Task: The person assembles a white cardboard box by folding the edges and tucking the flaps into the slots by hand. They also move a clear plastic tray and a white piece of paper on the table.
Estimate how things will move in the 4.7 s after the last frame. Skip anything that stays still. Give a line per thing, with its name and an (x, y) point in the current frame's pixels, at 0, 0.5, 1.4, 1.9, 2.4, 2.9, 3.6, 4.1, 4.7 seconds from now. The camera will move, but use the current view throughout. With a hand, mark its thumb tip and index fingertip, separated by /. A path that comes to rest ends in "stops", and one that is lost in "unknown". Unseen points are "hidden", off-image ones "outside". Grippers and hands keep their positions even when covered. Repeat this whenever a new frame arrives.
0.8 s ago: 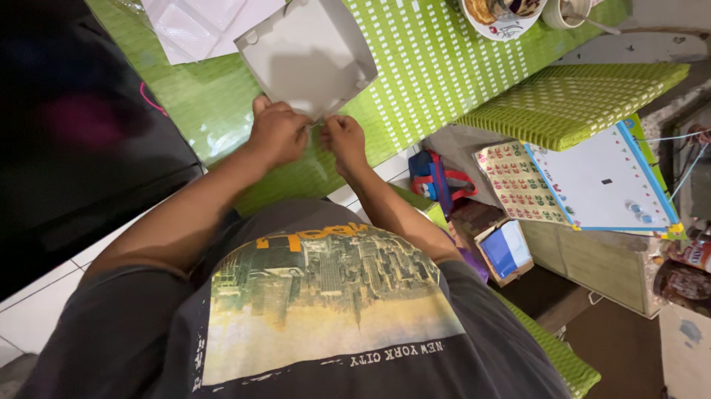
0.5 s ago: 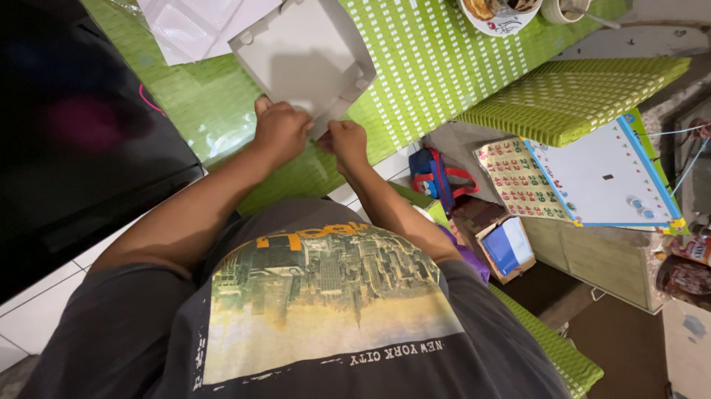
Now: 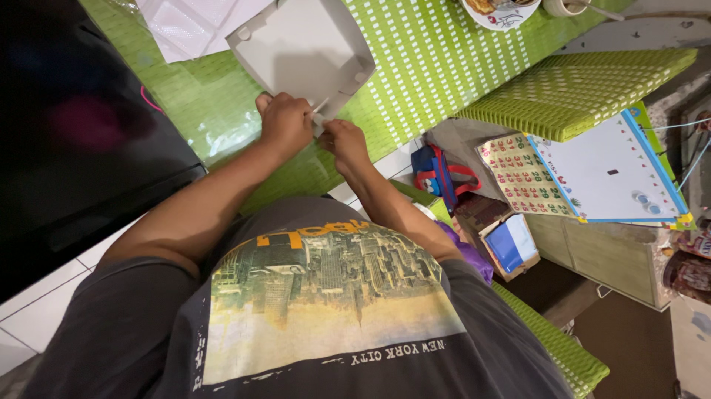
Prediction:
white cardboard box: (302, 51) (304, 50) (307, 49) (307, 47) (305, 45) (312, 45) (352, 82) stops
left hand: (309, 116)/(309, 121) (309, 115)/(310, 119) (316, 113)/(316, 117) (324, 118)/(321, 117) (315, 122)/(315, 115) (304, 125)/(311, 117) (295, 132)/(305, 129) (302, 135)/(308, 135) (303, 137)/(311, 141)
right hand: (327, 123)/(325, 127) (327, 120)/(328, 128) (326, 115)/(328, 125) (330, 118)/(327, 119) (330, 125)/(336, 116) (321, 119)/(318, 116) (318, 124)/(318, 121) stops

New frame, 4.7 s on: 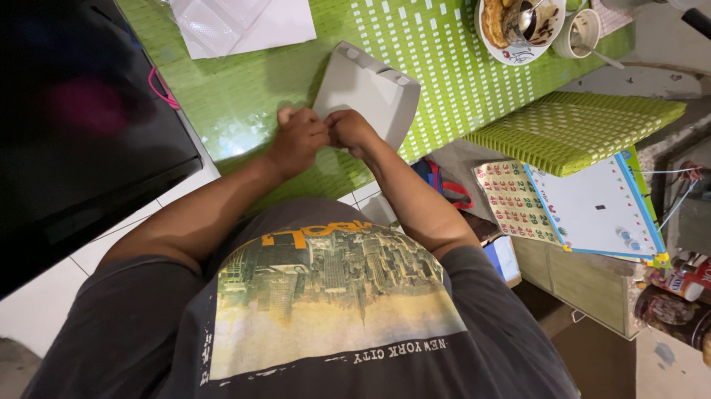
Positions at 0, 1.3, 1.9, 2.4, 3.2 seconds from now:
clear plastic compartment tray: (220, 17) (220, 17) outside (365, 77) (371, 87)
left hand: (317, 140)/(324, 144) (318, 138)/(319, 135) (217, 24)/(181, 20) (321, 91)/(319, 58) (332, 117)/(321, 78)
right hand: (332, 138)/(326, 130) (330, 140)/(327, 137) (324, 127)/(336, 123) (399, 95)/(422, 69) (337, 117)/(354, 74)

